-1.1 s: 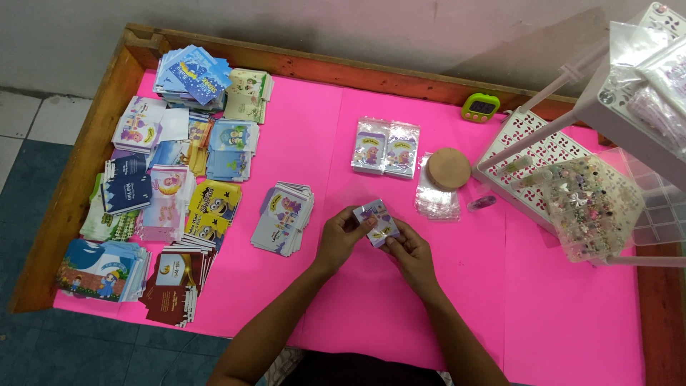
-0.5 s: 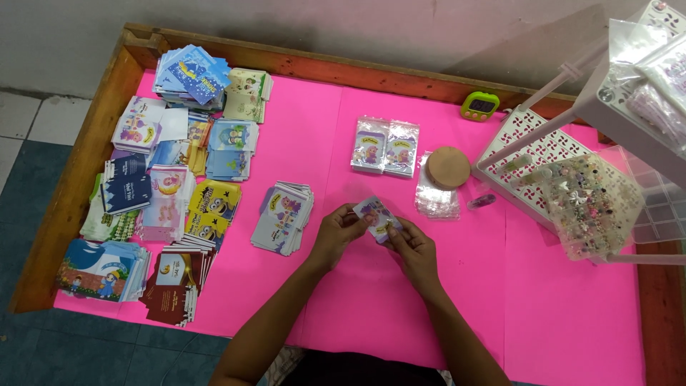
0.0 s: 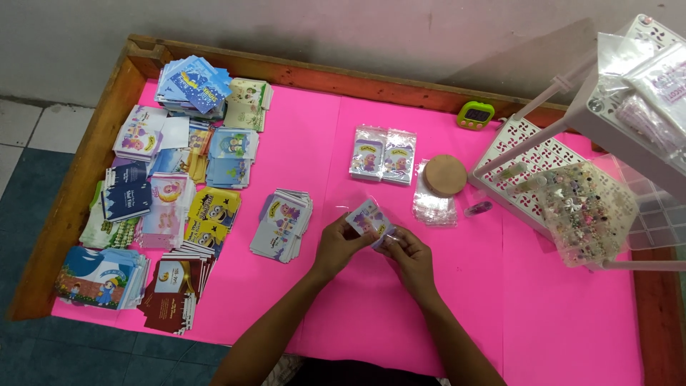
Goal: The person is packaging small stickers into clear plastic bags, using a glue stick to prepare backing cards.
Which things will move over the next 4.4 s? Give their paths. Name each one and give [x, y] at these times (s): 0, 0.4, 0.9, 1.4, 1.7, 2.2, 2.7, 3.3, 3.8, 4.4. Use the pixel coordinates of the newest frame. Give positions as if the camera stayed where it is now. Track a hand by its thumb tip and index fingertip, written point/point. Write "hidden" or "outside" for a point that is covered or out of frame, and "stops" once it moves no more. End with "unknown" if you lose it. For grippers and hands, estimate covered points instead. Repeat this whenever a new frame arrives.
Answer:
small clear plastic bag: [368, 222] [373, 223] [383, 227] [384, 230] [390, 232] [389, 230] [390, 231] [389, 231] [383, 234] [374, 233]
left hand: [381, 234]/[371, 225] [383, 242]/[371, 222] [372, 226]/[367, 221] [378, 226]/[369, 232] [372, 224]/[371, 221] [370, 223]/[372, 224] [372, 225]/[371, 226] [369, 224]/[368, 220] [363, 218]/[363, 214] [360, 221]/[361, 217]
right hand: [388, 241]/[387, 224] [392, 240]/[394, 225] [391, 240]/[395, 226] [387, 243]/[391, 228] [389, 240]/[396, 227] [385, 241]/[393, 228] [389, 241]/[394, 229] [388, 243]/[392, 235] [386, 244]/[390, 236] [394, 236]/[397, 243]

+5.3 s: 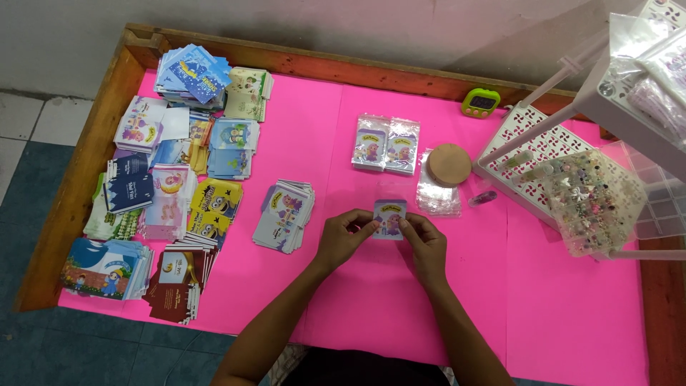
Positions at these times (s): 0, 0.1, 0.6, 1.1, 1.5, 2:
right hand: [397, 221]/[397, 215] [396, 220]/[396, 215] [399, 218]/[397, 215] [384, 230]/[394, 212] [383, 234]/[395, 212] [394, 228]/[407, 212]

